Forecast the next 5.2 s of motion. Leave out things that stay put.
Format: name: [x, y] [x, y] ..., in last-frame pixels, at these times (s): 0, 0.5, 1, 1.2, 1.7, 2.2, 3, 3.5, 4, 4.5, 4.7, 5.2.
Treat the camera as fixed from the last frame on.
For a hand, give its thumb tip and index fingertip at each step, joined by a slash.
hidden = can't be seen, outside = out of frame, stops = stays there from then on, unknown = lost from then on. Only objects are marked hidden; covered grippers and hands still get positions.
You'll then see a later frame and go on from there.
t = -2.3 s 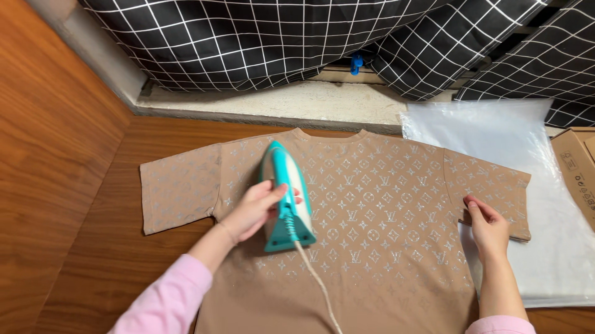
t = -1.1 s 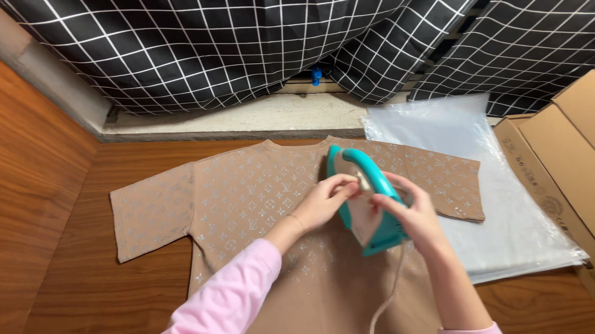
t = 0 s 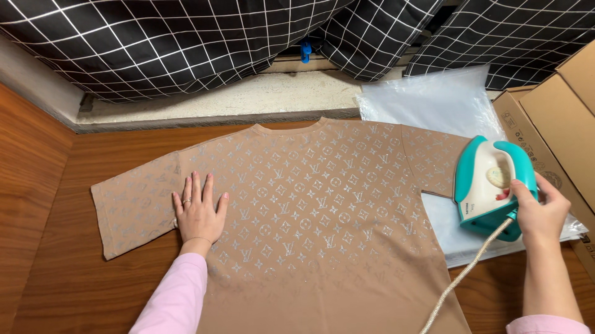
teal and white iron: [491, 188] [478, 174] [468, 180] [469, 180] [437, 169] [383, 230] [182, 328] [204, 310] [296, 294] [295, 292] [304, 289] [421, 284]
left hand: [225, 196]/[211, 175] [301, 162]/[303, 147] [508, 192]/[500, 185] [511, 196]/[494, 183] [481, 181]/[461, 176] [414, 290]/[404, 250] [181, 302]/[181, 289] [178, 290]/[173, 268] [199, 254]/[185, 262] [187, 253]/[177, 266] stops
right hand: [515, 183]/[522, 174] [495, 173]/[517, 159] [523, 181]/[503, 180] [507, 196]/[488, 204] [482, 201]/[479, 217] [415, 215]/[404, 219] [175, 312]/[187, 315] [192, 288]/[217, 269] [291, 273]/[312, 258] [285, 273]/[304, 260] [300, 270]/[314, 257] [432, 260]/[427, 264]

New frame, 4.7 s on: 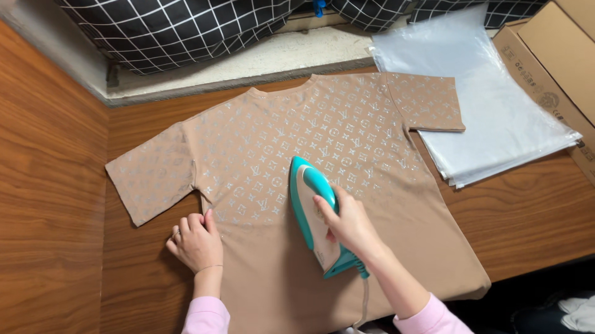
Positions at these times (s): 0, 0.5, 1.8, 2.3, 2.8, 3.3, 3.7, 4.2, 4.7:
teal and white iron: [322, 216] [420, 197] [393, 199] [293, 231] [242, 251] [226, 264] [235, 296] outside [341, 321]
left hand: [211, 211]/[202, 225] [210, 214]/[204, 225] [420, 208]/[416, 207] [303, 241]/[304, 231] [241, 264]/[244, 246] [226, 303]/[222, 281] [222, 303]/[219, 278] [224, 304]/[227, 281] [220, 305]/[225, 282]
right hand: [316, 199]/[326, 192] [426, 174]/[423, 181] [457, 210]/[447, 206] [452, 209]/[449, 205] [434, 207]/[441, 199] [211, 249]/[224, 222] [233, 280]/[237, 253] outside/[254, 317] [352, 312]/[348, 279]

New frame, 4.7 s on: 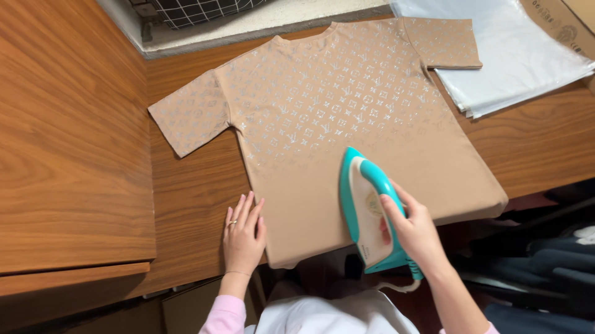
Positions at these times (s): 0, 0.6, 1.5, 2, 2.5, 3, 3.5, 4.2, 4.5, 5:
teal and white iron: [373, 212] [455, 184] [510, 179] [489, 184] [384, 212] [304, 239] [225, 235] [159, 209] [151, 212] [157, 213]
left hand: [260, 220]/[263, 201] [259, 213]/[254, 222] [527, 188]/[514, 181] [497, 200]/[487, 198] [378, 233]/[375, 228] [313, 259]/[317, 249] [260, 288]/[262, 255] [191, 246]/[186, 232] [186, 253]/[159, 256] [258, 204]/[243, 206]
right hand: [383, 199]/[378, 180] [462, 172]/[448, 157] [535, 161]/[506, 161] [510, 177]/[490, 179] [473, 189]/[475, 185] [415, 196]/[427, 183] [376, 195]/[387, 178] [377, 195]/[388, 177] [377, 195]/[388, 178] [428, 169]/[435, 164]

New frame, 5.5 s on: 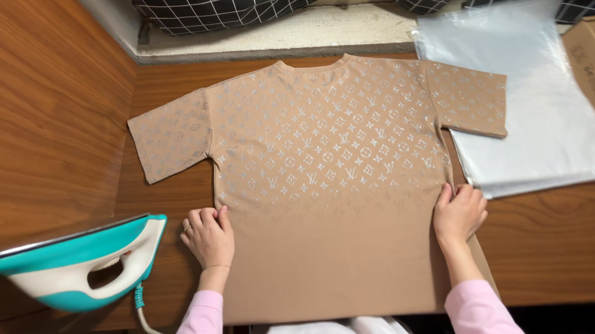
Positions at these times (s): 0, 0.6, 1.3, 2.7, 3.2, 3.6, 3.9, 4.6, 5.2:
teal and white iron: [88, 262] [88, 262] [88, 262] outside outside [269, 333] [360, 323] [479, 299] [492, 303]
tan T-shirt with silver pattern: [330, 176] [329, 163] [330, 171] stops
left hand: [224, 209]/[217, 221] [214, 171]/[205, 179] [217, 270]/[210, 262] outside [204, 285]/[210, 260] [206, 285]/[211, 264] [208, 284]/[214, 265] [230, 268]/[226, 249] [524, 299]/[511, 299]
right hand: [448, 186]/[457, 192] [436, 148]/[446, 154] [341, 268]/[344, 247] outside [205, 333]/[217, 315] [267, 319]/[271, 299] [369, 305]/[364, 293] [488, 275]/[483, 254] [536, 288]/[508, 266]

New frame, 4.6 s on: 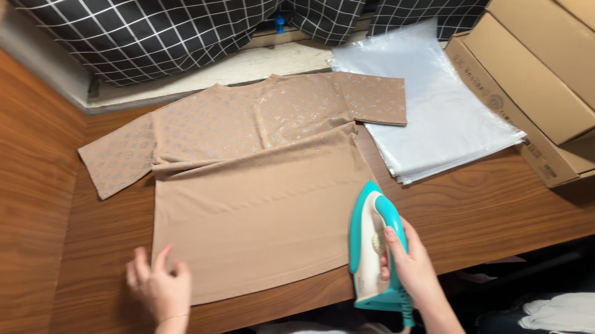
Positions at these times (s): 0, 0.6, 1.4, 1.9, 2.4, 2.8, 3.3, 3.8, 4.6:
teal and white iron: [378, 248] [380, 244] [249, 277] [168, 309] [58, 333] [8, 281] [45, 283] [40, 272] [40, 272]
tan T-shirt with silver pattern: [262, 167] [262, 167] [262, 167] [262, 167] [262, 167] [262, 167] [268, 168] [294, 183] [314, 225]
left hand: [173, 266]/[168, 248] [414, 242]/[408, 246] [265, 274]/[269, 275] [187, 303]/[196, 303] outside/[116, 333] outside/[60, 317] [76, 318]/[72, 307] [122, 308]/[125, 303] [191, 229]/[196, 224]
right hand: [387, 228]/[388, 216] [430, 235]/[415, 226] [371, 246]/[378, 235] [314, 256]/[305, 239] [207, 264]/[220, 236] [204, 266]/[217, 236] [221, 250]/[220, 244] [297, 287]/[297, 282] outside/[378, 313]

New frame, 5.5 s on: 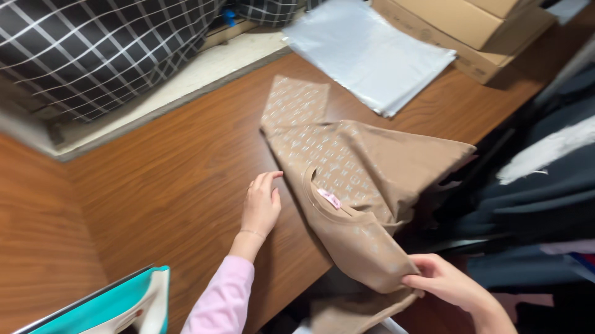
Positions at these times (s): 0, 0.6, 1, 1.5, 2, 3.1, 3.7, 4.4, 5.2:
tan T-shirt with silver pattern: [358, 186] [386, 205] [391, 238] [434, 324] [417, 319] [354, 154] [293, 141] [300, 137] [302, 141]
left hand: [273, 193]/[281, 175] [327, 224]/[317, 220] [316, 280]/[312, 276] outside outside [115, 116]/[115, 119] [151, 110]/[144, 118] [162, 151]/[148, 157] [170, 194]/[144, 203]
right hand: [398, 281]/[390, 278] [527, 272]/[510, 268] [537, 264]/[523, 256] [538, 235]/[528, 225] [530, 210]/[521, 200] unknown

